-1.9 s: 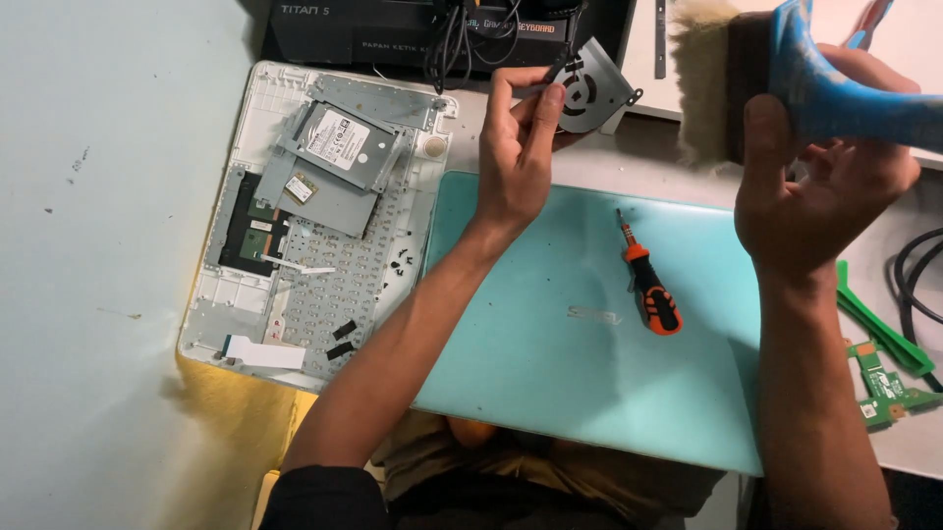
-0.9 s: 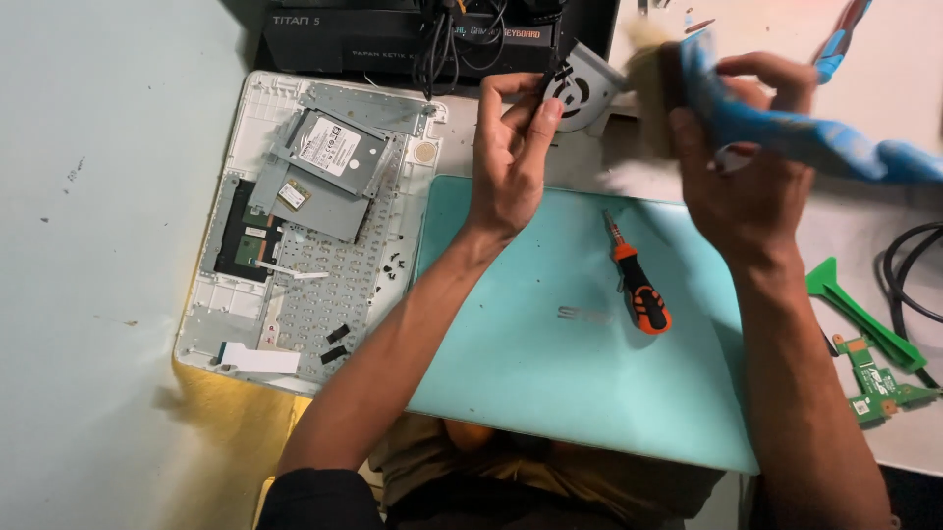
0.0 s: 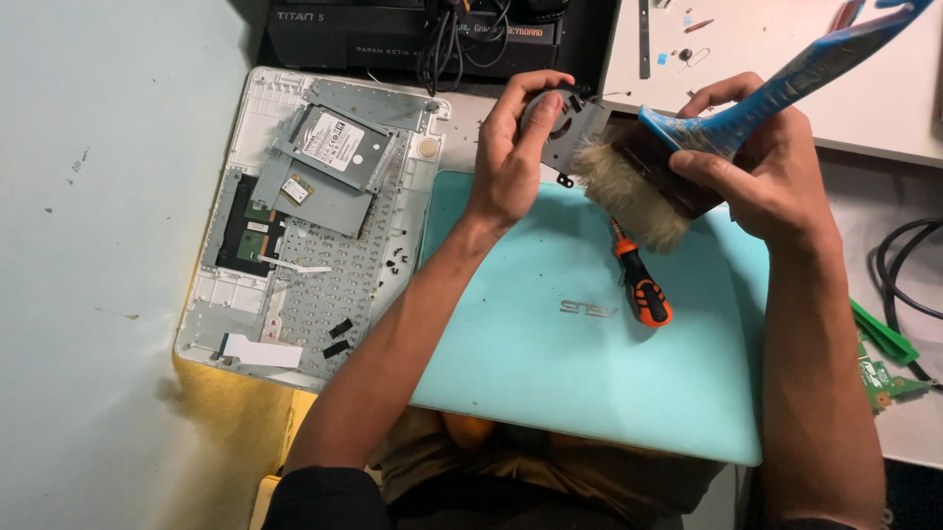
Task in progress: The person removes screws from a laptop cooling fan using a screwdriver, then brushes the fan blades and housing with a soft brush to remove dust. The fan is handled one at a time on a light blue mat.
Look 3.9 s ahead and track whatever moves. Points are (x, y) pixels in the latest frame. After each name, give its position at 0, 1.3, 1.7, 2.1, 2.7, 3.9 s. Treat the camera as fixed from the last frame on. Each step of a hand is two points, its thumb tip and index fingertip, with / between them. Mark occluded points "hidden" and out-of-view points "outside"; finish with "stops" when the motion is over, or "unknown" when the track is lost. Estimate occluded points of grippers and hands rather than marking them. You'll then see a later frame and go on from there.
gray laptop cooling fan: (567, 132) (574, 135) (568, 129) (585, 143) stops
blue-handled paintbrush: (715, 135) (721, 108) (715, 110) (725, 105) (708, 119) (713, 111)
left hand: (554, 101)/(573, 85) (577, 118)/(561, 100) (572, 112)/(552, 97) (589, 129)/(571, 110) (578, 118)/(560, 105) (585, 126)/(556, 117)
right hand: (678, 159)/(691, 120) (685, 118)/(718, 85) (681, 126)/(713, 90) (685, 120)/(714, 85) (671, 140)/(690, 106) (670, 124)/(695, 95)

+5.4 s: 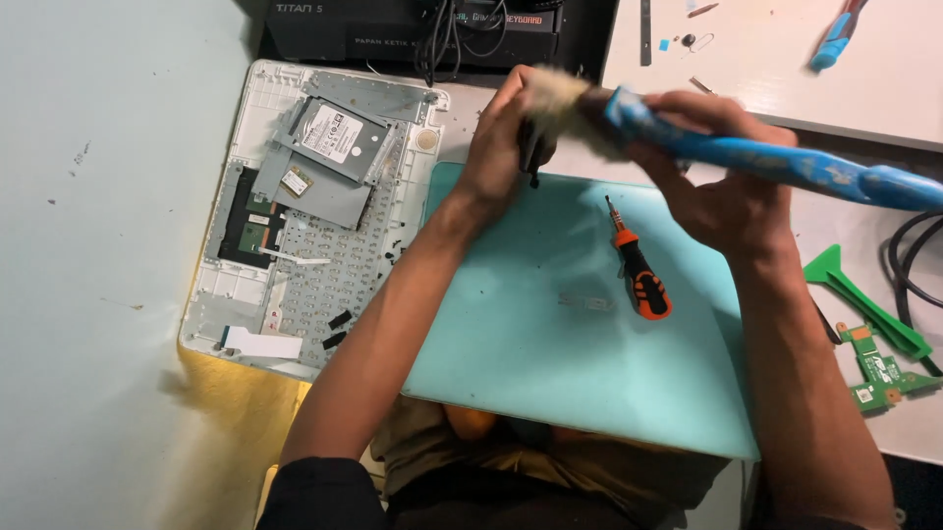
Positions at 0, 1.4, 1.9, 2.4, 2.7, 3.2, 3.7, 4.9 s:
gray laptop cooling fan: (532, 144) (578, 95) (512, 128) (538, 131) (531, 120) (541, 125) (583, 153) (591, 155)
blue-handled paintbrush: (685, 143) (712, 111) (653, 145) (677, 137) (651, 175) (695, 128) (933, 188) (914, 148)
left hand: (544, 80)/(546, 102) (565, 97)/(543, 91) (508, 60)/(584, 91) (544, 84)/(585, 99) (514, 60)/(555, 123) (543, 78)/(577, 106) (599, 125)/(617, 157) (570, 133)/(591, 135)
right hand: (647, 135)/(677, 91) (669, 102)/(697, 54) (604, 155)/(624, 100) (633, 142)/(649, 88) (603, 188)/(602, 138) (672, 128)/(693, 90) (886, 190)/(929, 166) (637, 263)/(648, 231)

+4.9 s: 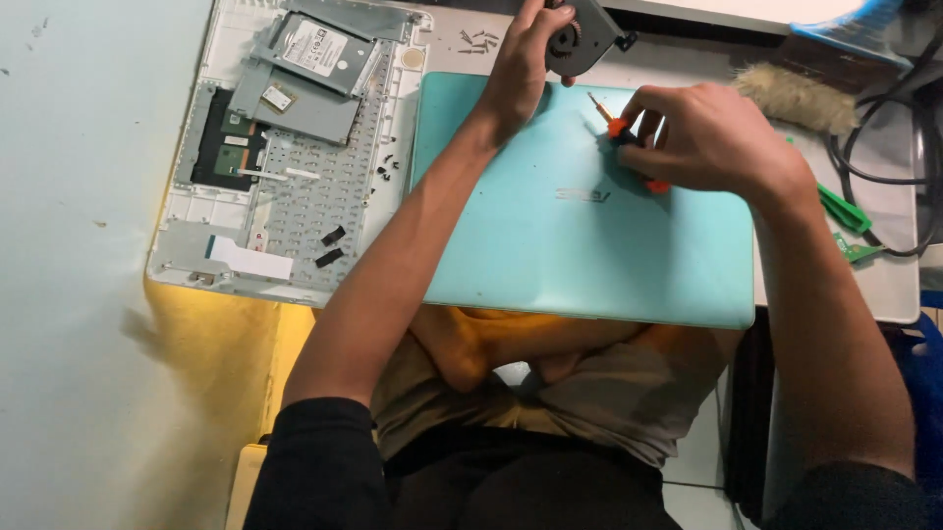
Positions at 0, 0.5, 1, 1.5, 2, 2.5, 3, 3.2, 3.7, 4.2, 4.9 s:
gray laptop cooling fan: (584, 35) (567, 112) (573, 118) (569, 103) (570, 112) (569, 119) (574, 97) (572, 94) (563, 134) (564, 119) (566, 130)
orange and black screwdriver: (631, 144) (661, 49) (657, 68) (689, 51) (733, 30) (734, 18) (672, 119) (670, 120) (692, 82) (676, 82) (653, 94)
metal screwdriver bit: (592, 99) (615, 27) (621, 63) (611, 37) (676, 4) outside outside stops
metal screwdriver bit: hidden (620, 149) (620, 149) (620, 149) (620, 149) (620, 149) (620, 149) (619, 145) (629, 93) (624, 71) (627, 85)
left hand: (565, 8)/(582, 19) (618, 36)/(597, 49) (622, 47)/(606, 79) (610, 22)/(588, 54) (627, 36)/(606, 61) (627, 41)/(601, 85) (611, 1)/(592, 70) outside/(584, 69) (628, 80)/(605, 82) (622, 55)/(610, 76) (629, 72)/(608, 86)
right hand: (627, 153)/(633, 127) (648, 43)/(647, 72) (626, 80)/(626, 77) (654, 49)/(646, 53) (687, 14)/(694, 27) outside (625, 146)/(621, 134) (626, 156)/(617, 134) (638, 105)/(650, 98) (632, 98)/(642, 78) (631, 98)/(630, 89)

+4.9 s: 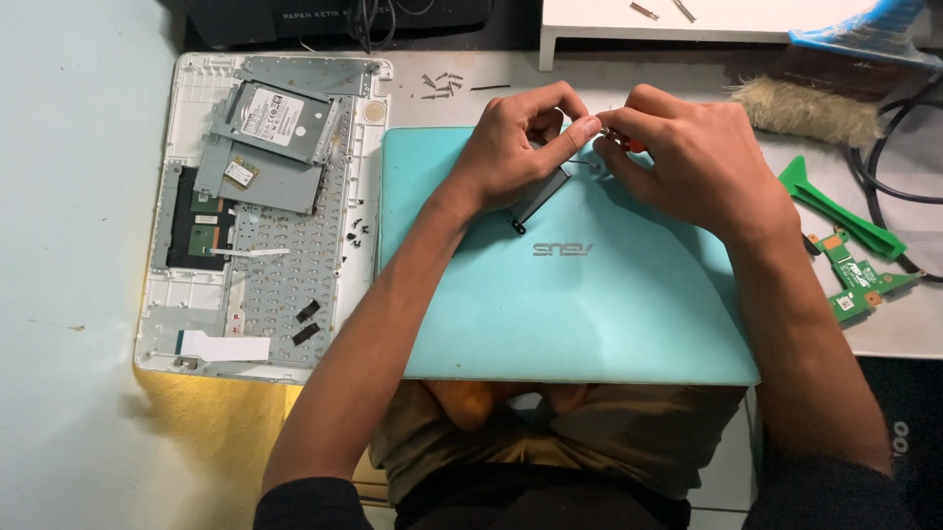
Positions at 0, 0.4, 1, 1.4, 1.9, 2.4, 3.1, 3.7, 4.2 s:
gray laptop cooling fan: (536, 191) (534, 181) (532, 145) (593, 100) (564, 107) (582, 107) (584, 111) (584, 116) (576, 132)
orange and black screwdriver: (631, 143) (632, 133) (633, 148) (690, 120) (665, 155) (653, 154) (658, 156) (667, 159) (656, 146)
metal screwdriver bit: (603, 130) (594, 119) (610, 128) (685, 92) hidden hidden hidden hidden hidden
left hand: (598, 127)/(577, 141) (582, 92)/(578, 127) (517, 82)/(549, 89) (565, 103)/(573, 72) (542, 81)/(580, 55) (557, 105)/(587, 45) (555, 112)/(589, 53) (557, 116)/(593, 57) (561, 115)/(582, 65)
right hand: (609, 140)/(609, 131) (599, 135)/(599, 114) (565, 165)/(586, 141) (630, 105)/(631, 100) (602, 121)/(596, 125) (613, 142)/(573, 106) (609, 150)/(579, 121) (620, 157)/(612, 158) (584, 160)/(584, 88)

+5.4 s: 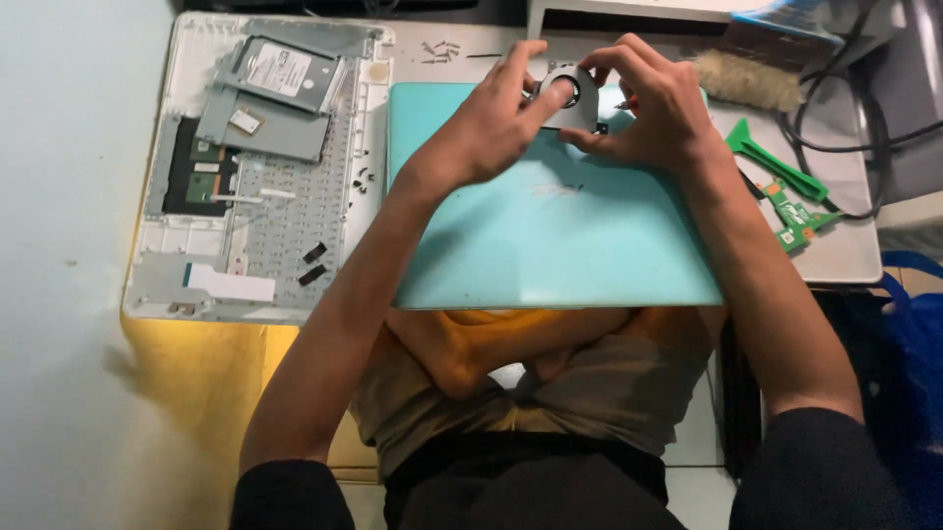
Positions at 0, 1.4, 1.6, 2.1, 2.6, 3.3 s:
gray laptop cooling fan: (567, 97) (565, 32) (546, 18) (553, 38) (552, 37) (538, 38)
orange and black screwdriver: (631, 103) (619, 49) (596, 43) (596, 56) hidden hidden
left hand: (560, 90)/(544, 56) (553, 287)/(523, 211) (521, 273)/(488, 205) (517, 268)/(478, 199) (518, 269)/(480, 202) (477, 312)/(491, 253)
right hand: (561, 133)/(582, 75) (559, 77)/(591, 3) (542, 66)/outside (562, 67)/(571, 13) (561, 48)/(575, 13) (535, 95)/(532, 52)

